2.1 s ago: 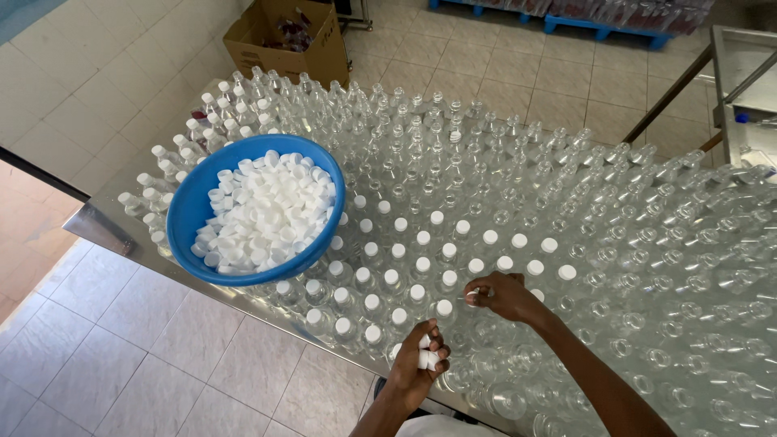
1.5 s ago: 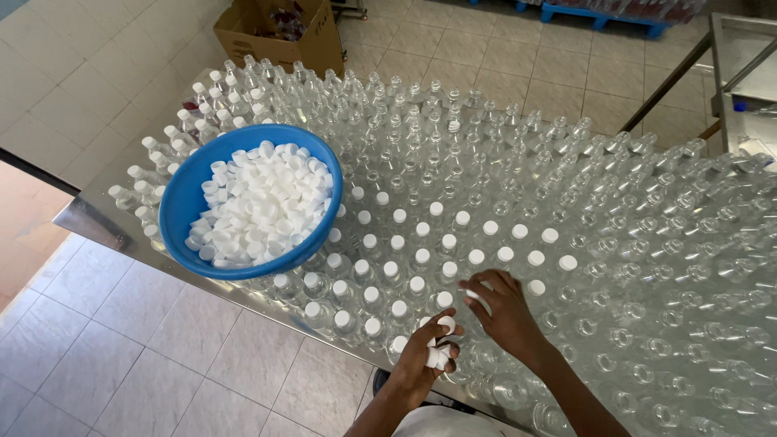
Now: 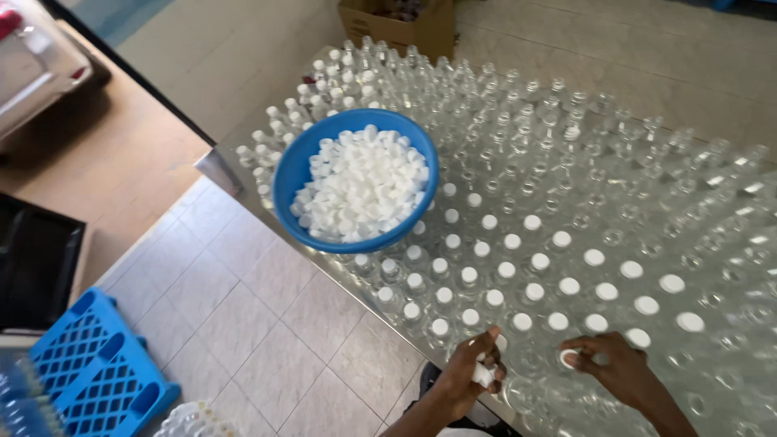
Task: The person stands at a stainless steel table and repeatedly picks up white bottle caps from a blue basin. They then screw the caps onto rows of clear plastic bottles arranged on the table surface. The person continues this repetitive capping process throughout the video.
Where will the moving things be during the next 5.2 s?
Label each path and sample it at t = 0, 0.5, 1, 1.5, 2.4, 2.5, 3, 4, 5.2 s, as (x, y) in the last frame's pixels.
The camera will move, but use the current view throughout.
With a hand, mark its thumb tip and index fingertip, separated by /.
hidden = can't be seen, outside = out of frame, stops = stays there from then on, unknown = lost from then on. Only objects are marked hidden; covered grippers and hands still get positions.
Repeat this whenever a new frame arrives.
handful of white caps: (484, 374) (518, 393) (530, 414) (509, 370) (517, 392) (523, 405) (479, 370) (485, 396) hidden
white bottle cap: hidden (529, 366) (572, 393) (613, 361) stops
left hand: (494, 334)/(499, 328) (544, 369)/(544, 373) (563, 399)/(572, 405) (523, 355)/(526, 352) (532, 364)/(548, 362) (534, 377)/(549, 363) (481, 380)/(492, 357) (498, 369)/(516, 362) (528, 393)/(537, 382)
right hand: (569, 356)/(560, 349) (574, 379)/(576, 341) (572, 410)/(576, 385) (614, 362)/(614, 353) (593, 380)/(601, 350) (532, 412)/(542, 394) (534, 372)/(532, 350) (524, 376)/(525, 352) (537, 404)/(530, 393)

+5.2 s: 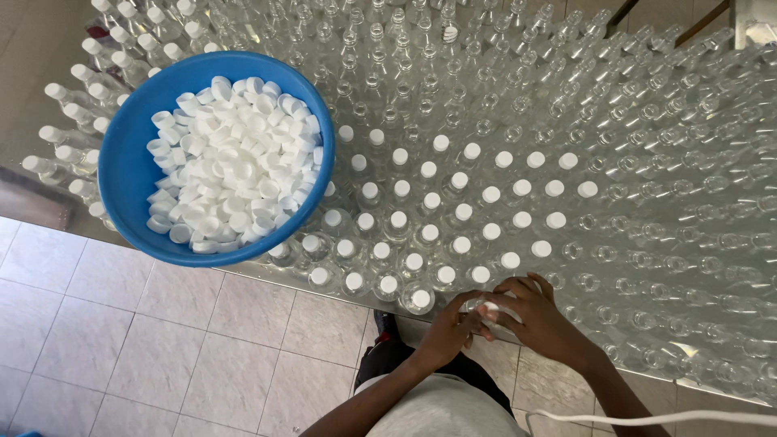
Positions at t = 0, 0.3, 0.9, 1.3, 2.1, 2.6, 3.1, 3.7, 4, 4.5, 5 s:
handful of white caps: hidden hidden hidden hidden hidden hidden hidden hidden (231, 139) (275, 184) (423, 305)
white bottle cap: hidden hidden (458, 335) (513, 336) (519, 287) (517, 284) (524, 287) stops
left hand: (484, 309)/(486, 294) (486, 302)/(487, 294) (474, 340)/(479, 311) (507, 321)/(516, 303) (522, 320)/(526, 295) (502, 322)/(525, 285) (313, 168)/(284, 126) (264, 163)/(254, 128) (248, 154)/(239, 128) (290, 181)/(285, 162) (450, 315)/(450, 298)
right hand: (493, 313)/(483, 305) (486, 311)/(484, 306) (494, 340)/(494, 319) (512, 348)/(510, 321) (523, 292)/(520, 283) (518, 289)/(509, 283) (528, 286)/(530, 285) (532, 326)/(530, 313) (525, 338)/(523, 323) (467, 297)/(473, 265) (456, 323)/(452, 301)

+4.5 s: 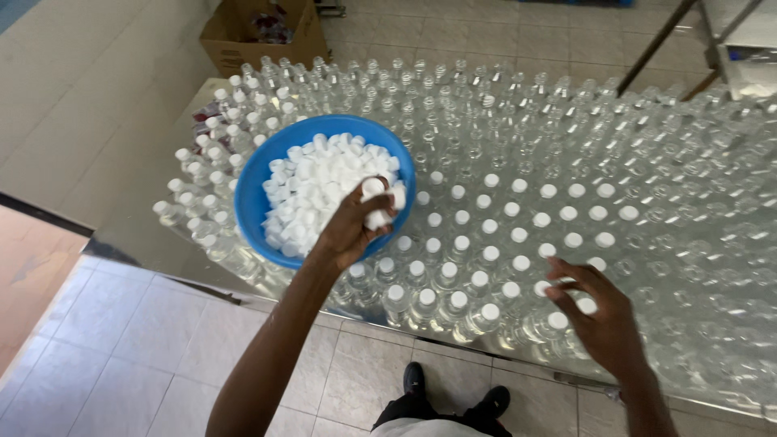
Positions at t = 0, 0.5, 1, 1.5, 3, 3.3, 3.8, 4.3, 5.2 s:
handful of white caps: (380, 203) (508, 305) (538, 336) (580, 347) (584, 380) (586, 379) (586, 373) (572, 374) (627, 362)
white bottle cap: hidden (548, 304) (616, 294) stops
white bottle cap: hidden hidden hidden hidden hidden hidden hidden (628, 353) (622, 268)
left hand: (393, 199)/(387, 186) (535, 311)/(531, 299) (562, 336)/(554, 328) (602, 345)/(593, 338) (606, 384)/(603, 379) (610, 383)/(606, 378) (598, 369)/(596, 360) (584, 362)/(582, 357) (634, 351)/(626, 345)
right hand: (549, 292)/(550, 265) (543, 315)/(537, 295) (599, 303)/(607, 287) (613, 292)/(601, 288) (621, 339)/(601, 333) (612, 343)/(597, 334) (613, 340)/(603, 326) (633, 369)/(622, 339) (625, 261)/(616, 263)

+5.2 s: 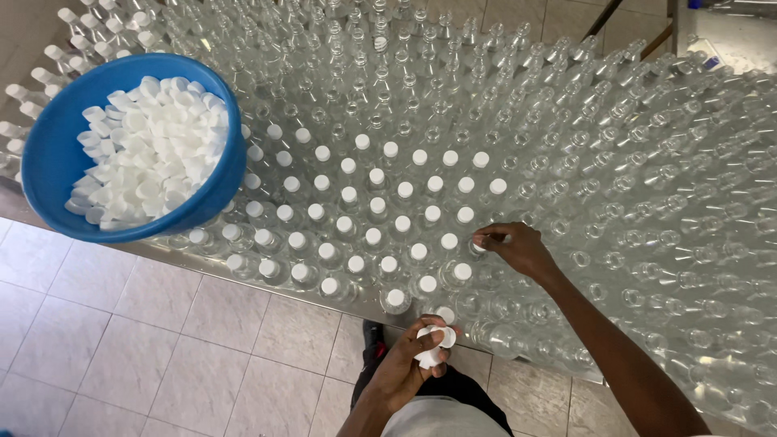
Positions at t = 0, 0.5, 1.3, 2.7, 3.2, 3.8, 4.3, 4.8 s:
handful of white caps: (433, 345) (434, 323) (396, 308) (446, 299) (451, 312) (416, 311) (435, 307) (442, 321)
white bottle cap: hidden hidden (473, 251) (493, 216) stops
white bottle cap: hidden hidden hidden hidden (515, 222) (525, 187) stops
white bottle cap: hidden hidden hidden hidden hidden hidden (444, 285) (460, 294)
left hand: (441, 335)/(440, 327) (438, 300)/(447, 304) (415, 291)/(409, 289) (457, 274)/(451, 279) (455, 274)/(468, 285) (416, 289)/(422, 281) (435, 275)/(459, 283) (455, 275)/(451, 324)
right hand: (475, 239)/(474, 239) (477, 240)/(476, 239) (477, 261)/(474, 251) (471, 288)/(460, 254) (515, 235)/(508, 210) (527, 181)/(522, 180) (522, 179)/(517, 178) (461, 299)/(451, 286)

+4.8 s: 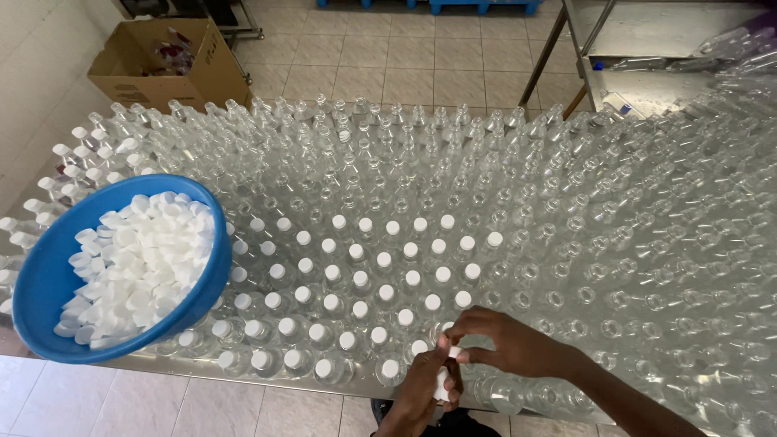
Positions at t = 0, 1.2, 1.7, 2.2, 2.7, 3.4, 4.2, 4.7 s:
handful of white caps: (442, 384) (399, 384) (433, 368) (471, 375) (480, 376) (426, 389) (475, 359) hidden
white bottle cap: (454, 352) (472, 215) stops
white bottle cap: hidden hidden hidden hidden (546, 318) (524, 231) stops
white bottle cap: hidden hidden hidden hidden hidden hidden (481, 331) (512, 228)
left hand: (446, 333)/(452, 385) (391, 358)/(399, 361) (433, 336)/(441, 340) (470, 329)/(477, 318) (493, 351)/(504, 343) (418, 359)/(436, 356) (475, 322)/(500, 333) (460, 336)/(475, 332)
right hand: (455, 357)/(444, 345) (471, 213)/(466, 212) (472, 216)/(471, 213) (472, 357)/(470, 354) (544, 327)/(538, 310) (515, 235)/(517, 231) (512, 299)/(495, 275) (505, 237)/(504, 219)

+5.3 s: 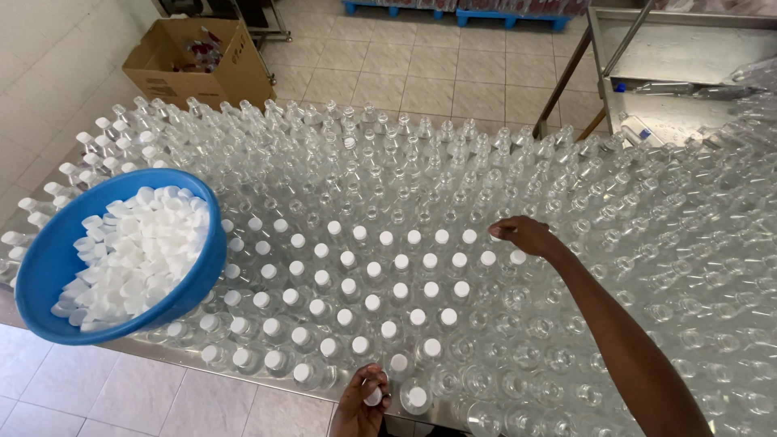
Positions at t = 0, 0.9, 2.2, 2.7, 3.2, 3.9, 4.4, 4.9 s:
handful of white caps: hidden hidden hidden hidden hidden (118, 247) (285, 270) (413, 370)
white bottle cap: (373, 396) (438, 385) (497, 290) (496, 290) (496, 289) (490, 294) stops
left hand: (375, 381)/(375, 370) (458, 383)/(453, 362) (167, 270)/(141, 232) (195, 261)/(185, 224) (192, 262)/(189, 236) (105, 225)/(118, 222) (281, 252)/(290, 246) (418, 351)/(417, 337)
right hand: (492, 230)/(489, 229) (450, 401)/(435, 367) (497, 283)/(493, 278) (497, 285)/(497, 284) (497, 282)/(500, 281) (468, 295)/(471, 280) (420, 330)/(423, 311) (455, 370)/(463, 332)

